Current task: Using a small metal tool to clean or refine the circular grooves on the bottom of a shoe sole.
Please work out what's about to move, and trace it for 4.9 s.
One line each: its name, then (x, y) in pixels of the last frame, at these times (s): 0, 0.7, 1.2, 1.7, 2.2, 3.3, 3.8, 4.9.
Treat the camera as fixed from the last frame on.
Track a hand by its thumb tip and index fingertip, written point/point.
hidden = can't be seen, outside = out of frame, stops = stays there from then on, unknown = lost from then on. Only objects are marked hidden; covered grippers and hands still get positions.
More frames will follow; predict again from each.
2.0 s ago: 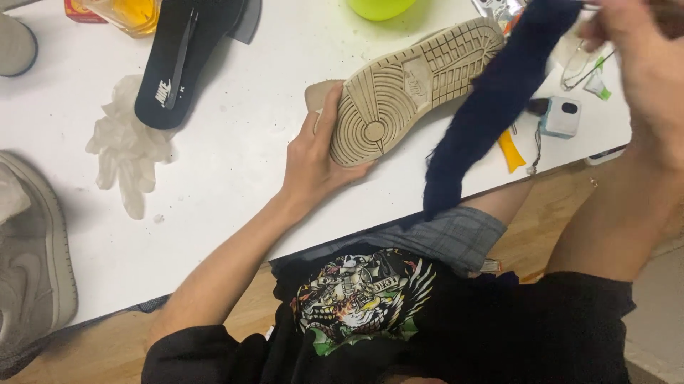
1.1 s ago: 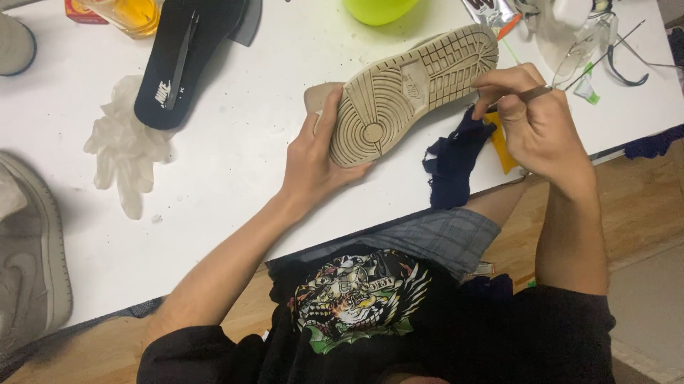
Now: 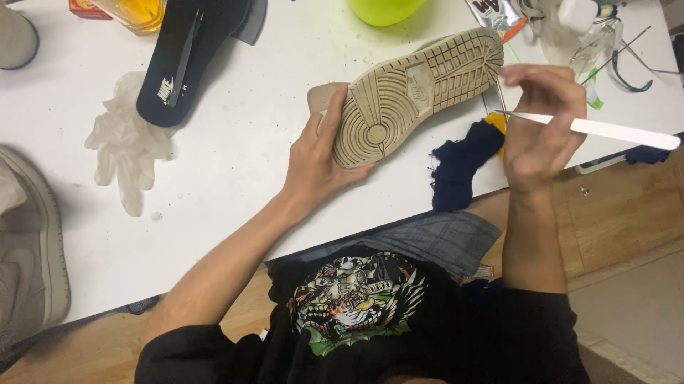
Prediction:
metal tweezers: (586, 127) (428, 172) (415, 185) (417, 187) (412, 184) (431, 187) (451, 171) (485, 191)
right hand: (565, 110)/(528, 79) (398, 150)/(413, 149) (393, 154)/(400, 159) (395, 159)/(408, 164) (389, 158)/(399, 164) (402, 159)/(416, 163) (418, 149)/(439, 152) (451, 181)/(460, 172)

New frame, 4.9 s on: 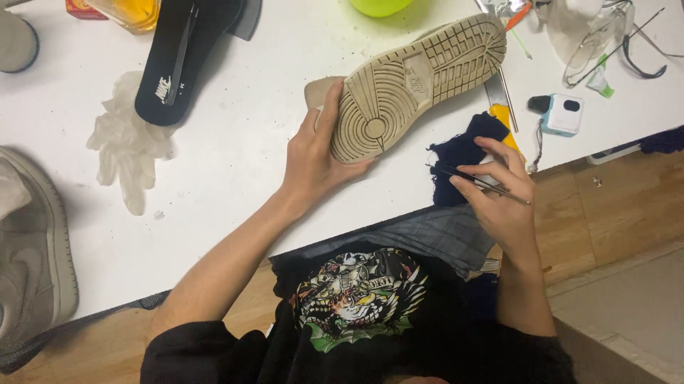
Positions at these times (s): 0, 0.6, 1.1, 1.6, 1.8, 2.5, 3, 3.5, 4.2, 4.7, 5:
metal tweezers: (486, 186) (447, 156) (434, 144) (430, 158) (426, 163) (429, 161) (424, 161) (442, 146) (467, 209) (460, 208) (524, 171)
left hand: (380, 157)/(337, 80) (380, 158)/(337, 81) (380, 152)/(336, 86) (378, 154)/(336, 86) (378, 153)/(335, 87) (378, 153)/(335, 89) (378, 151)/(337, 88) (377, 153)/(336, 87) (375, 155)/(336, 80) (384, 169)/(375, 117) (429, 270)/(430, 255)
right hand: (451, 177)/(460, 167) (402, 149)/(404, 148) (400, 139)/(396, 140) (397, 150)/(393, 145) (396, 152)/(392, 144) (404, 147)/(394, 153) (396, 150)/(390, 148) (414, 136)/(405, 148) (445, 181)/(453, 176) (444, 186)/(450, 177) (496, 156)/(498, 156)

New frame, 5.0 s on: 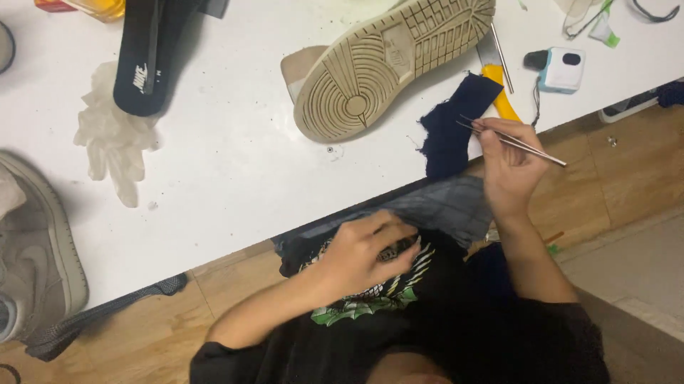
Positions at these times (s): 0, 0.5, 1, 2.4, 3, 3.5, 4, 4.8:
navy cloth strip: (454, 125) (453, 134) (437, 169) (397, 170) (402, 182) (387, 176) (391, 173) (361, 157)
metal tweezers: (513, 142) (510, 149) (491, 200) (473, 166) (467, 209) (401, 220) (392, 204) (383, 172)
left hand: (417, 249)/(419, 234) (416, 193)/(423, 173) (422, 181)/(427, 170) (400, 187)/(403, 179) (397, 187)/(401, 179) (383, 168)/(379, 152) (375, 168)/(382, 154) (349, 135)/(328, 50)
right hand: (484, 128)/(487, 128) (485, 139)/(483, 135) (460, 197)/(461, 186) (468, 164)/(454, 167) (432, 211)/(418, 199) (379, 181)/(376, 182) (385, 167)/(381, 171) (364, 143)/(369, 140)

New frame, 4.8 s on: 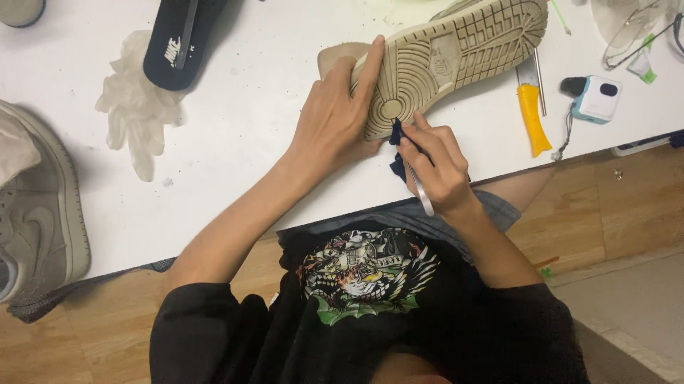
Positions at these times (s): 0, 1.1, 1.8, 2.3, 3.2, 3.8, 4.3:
beige sneaker with tan grooved sole: (437, 62) (439, 60) (442, 55) stops
navy cloth strip: (400, 158) (394, 162) (394, 157) (394, 158) (391, 160) (388, 166) (390, 166)
left hand: (378, 132)/(376, 41) (382, 135)/(374, 44) (388, 135)/(374, 40) (395, 131)/(368, 36) (406, 132)/(369, 38) (391, 130)/(371, 39) (391, 131)/(372, 40)
right hand: (400, 143)/(405, 141) (403, 140)/(408, 153) (404, 132)/(411, 146) (403, 134)/(415, 144) (403, 129)/(410, 147) (406, 135)/(412, 154) (407, 138)/(415, 154)

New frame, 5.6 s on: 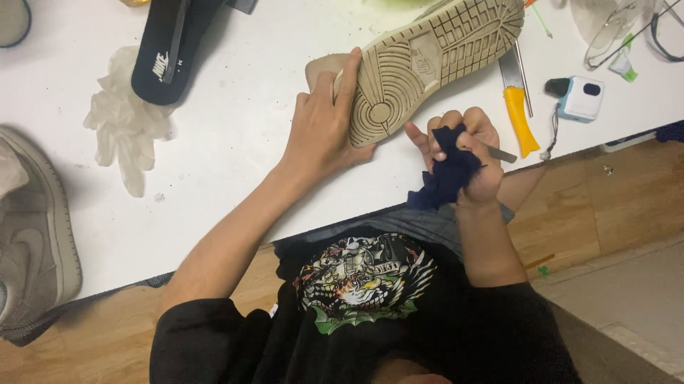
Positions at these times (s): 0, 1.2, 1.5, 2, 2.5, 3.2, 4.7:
navy cloth strip: (447, 174) (399, 181) (391, 182) (395, 185) (401, 188) (405, 186) (446, 204)
metal tweezers: (486, 149) (412, 172) (406, 175) (414, 175) (422, 172) (427, 171) (513, 217)
left hand: (377, 145)/(355, 54) (376, 145)/(355, 56) (375, 142)/(357, 60) (369, 140)/(359, 60) (372, 144)/(355, 60) (371, 145)/(354, 56) (443, 241)/(437, 190)
right hand: (459, 138)/(465, 142) (388, 146)/(398, 154) (389, 145)/(398, 159) (393, 146)/(403, 163) (396, 150)/(406, 158) (393, 151)/(403, 159) (471, 183)/(483, 195)

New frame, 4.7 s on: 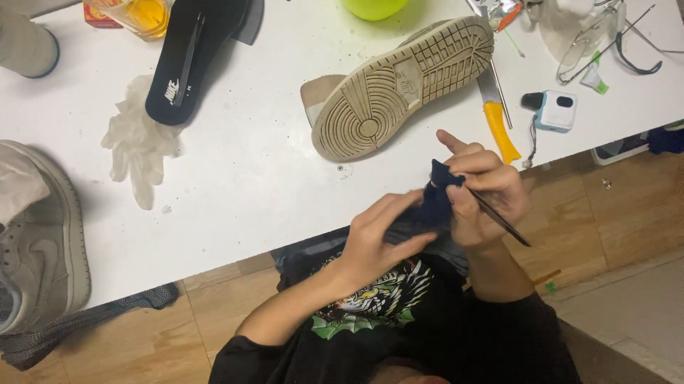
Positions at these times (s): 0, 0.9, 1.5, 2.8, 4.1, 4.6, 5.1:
navy cloth strip: (432, 203) (453, 204) (495, 237) (359, 180) (387, 189) (395, 185) (395, 176)
metal tweezers: (489, 210) (502, 185) hidden (499, 197) (428, 248) (446, 234) (451, 215)
left hand: (433, 239)/(424, 192) (398, 207)/(415, 194) (413, 256)/(412, 241) (341, 174)/(360, 166) (383, 218)/(377, 202) (391, 208)/(385, 199) (410, 239)/(415, 193)
right hand: (451, 181)/(462, 192) (491, 179)/(485, 183) (589, 212)/(586, 213) (457, 221)/(458, 200) (395, 227)/(386, 228) (397, 227)/(408, 231) (426, 180)/(430, 194)

